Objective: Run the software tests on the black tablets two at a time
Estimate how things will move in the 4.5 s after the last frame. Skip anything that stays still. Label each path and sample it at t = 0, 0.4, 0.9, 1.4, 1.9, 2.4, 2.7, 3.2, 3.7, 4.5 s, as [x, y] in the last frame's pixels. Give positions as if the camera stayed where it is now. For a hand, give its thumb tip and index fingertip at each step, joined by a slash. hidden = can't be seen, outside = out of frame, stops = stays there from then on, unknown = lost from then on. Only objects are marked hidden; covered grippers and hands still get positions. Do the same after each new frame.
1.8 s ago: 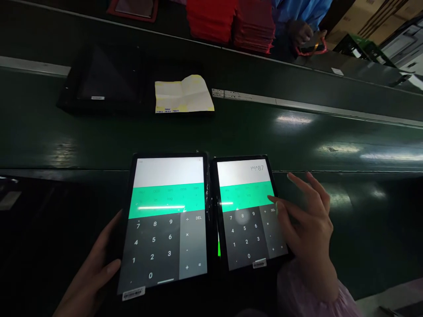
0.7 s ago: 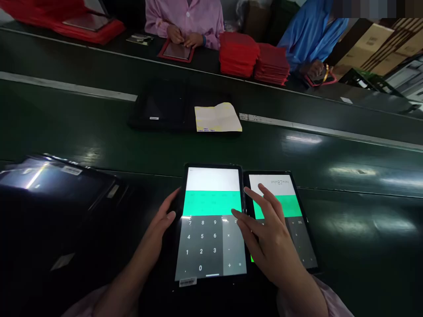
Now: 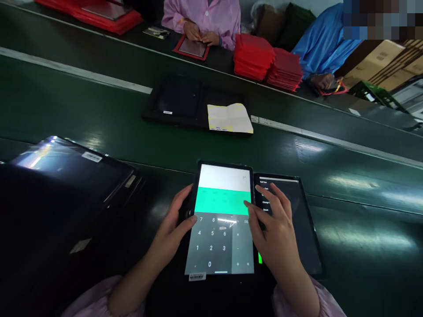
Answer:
left hand: [195, 210]/[191, 186] [201, 210]/[192, 185] [197, 211]/[192, 185] [195, 207]/[193, 184] [203, 186]/[198, 171] [204, 177]/[198, 166] [202, 178]/[197, 166] [200, 179]/[198, 166] [205, 185]/[196, 166] [204, 171]/[203, 157]
right hand: [249, 208]/[238, 204] [235, 223]/[222, 216] [249, 210]/[236, 205] [279, 208]/[269, 198] [302, 217]/[293, 202] [322, 221]/[308, 208] [317, 221]/[303, 210] [279, 233]/[264, 225] [309, 212]/[297, 204] [305, 201]/[290, 191]

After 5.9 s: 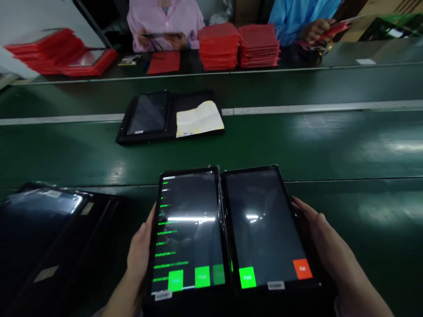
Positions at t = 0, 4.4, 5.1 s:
black tablet: [189, 232] [396, 226] [396, 226]
black tablet: [264, 227] outside outside
black tablet: [30, 233] [255, 230] [256, 229]
left hand: [148, 217]/[162, 199] [187, 183]/[188, 179] [188, 195]/[187, 184]
right hand: [316, 214]/[289, 198] [228, 273]/[215, 246] [259, 192]/[263, 176]

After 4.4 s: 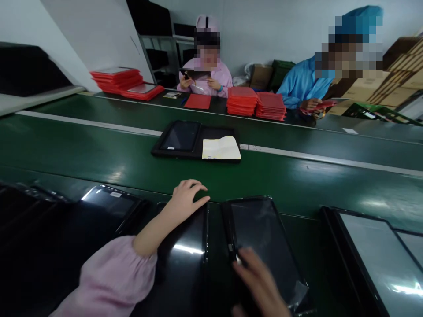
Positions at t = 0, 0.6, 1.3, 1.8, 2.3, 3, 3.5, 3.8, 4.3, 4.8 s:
black tablet: [178, 260] [184, 250] [182, 253] [186, 250] [191, 243] [197, 236] stops
black tablet: [264, 251] [263, 253] [264, 256] [252, 258] [258, 238] stops
left hand: [209, 198]/[206, 195] [206, 210]/[204, 200] [176, 211]/[172, 197] [154, 227]/[153, 213] unknown
right hand: [238, 291]/[230, 260] [268, 217]/[270, 205] [283, 232]/[275, 214] [280, 244]/[278, 219] [281, 239]/[270, 232] [280, 257]/[291, 221] [277, 254]/[295, 228] [280, 264]/[271, 248] [268, 282]/[254, 281] [256, 276]/[244, 273]

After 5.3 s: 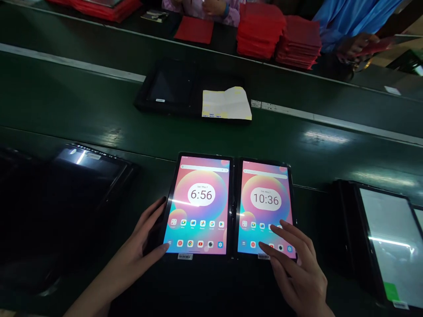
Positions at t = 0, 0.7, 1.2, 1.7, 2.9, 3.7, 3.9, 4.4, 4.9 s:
left hand: [166, 234]/[164, 202] [166, 225]/[165, 198] [169, 193]/[164, 185] [162, 192]/[166, 188] [168, 188]/[169, 181] [171, 177]/[174, 163] [172, 188]/[175, 165] [176, 198]/[176, 169] [170, 194]/[175, 169]
right hand: [274, 248]/[259, 243] [290, 232]/[275, 227] [286, 204]/[275, 198] [290, 206]/[277, 200] [285, 204]/[273, 197] [217, 197]/[209, 192] [222, 197]/[215, 193] [219, 199]/[212, 196] [221, 195]/[213, 191]

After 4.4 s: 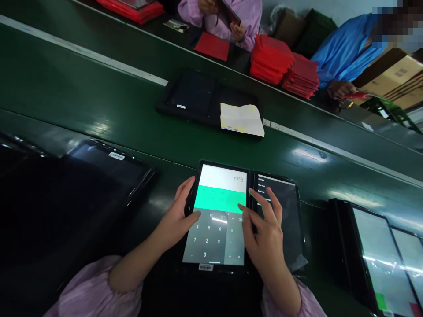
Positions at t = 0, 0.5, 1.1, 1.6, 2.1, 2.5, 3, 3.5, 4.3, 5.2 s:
left hand: [200, 207]/[194, 177] [197, 204]/[194, 177] [196, 193]/[196, 178] [206, 179]/[200, 161] [206, 178]/[201, 165] [203, 177]/[199, 164] [202, 180]/[200, 164] [205, 178]/[199, 163] [206, 172]/[201, 159] [200, 183]/[195, 174]
right hand: [245, 211]/[233, 208] [245, 208]/[234, 203] [281, 210]/[276, 197] [308, 213]/[301, 203] [308, 214]/[297, 204] [265, 237]/[254, 227] [300, 225]/[285, 219] [288, 207]/[280, 196] [306, 216]/[288, 208] [317, 218]/[301, 207]

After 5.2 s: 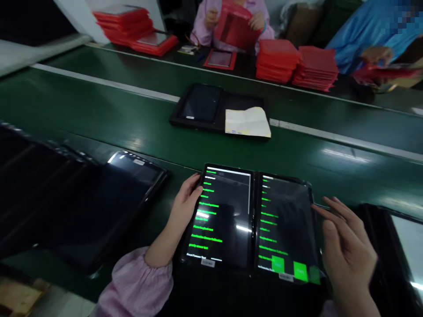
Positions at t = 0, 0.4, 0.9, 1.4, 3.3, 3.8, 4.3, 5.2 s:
black tablet: [112, 203] [112, 203] [101, 211] [110, 214] [322, 259] [364, 274] [364, 274] [319, 246]
left hand: [201, 184]/[199, 176] [130, 232]/[149, 223] [102, 242]/[131, 227] [104, 237]/[142, 226] unknown
right hand: [323, 221]/[306, 208] [217, 200]/[205, 190] [135, 180]/[151, 179] [114, 157]/[141, 161] [358, 262]/[334, 237] outside/[313, 255] [301, 248]/[302, 215] [315, 210]/[316, 196]

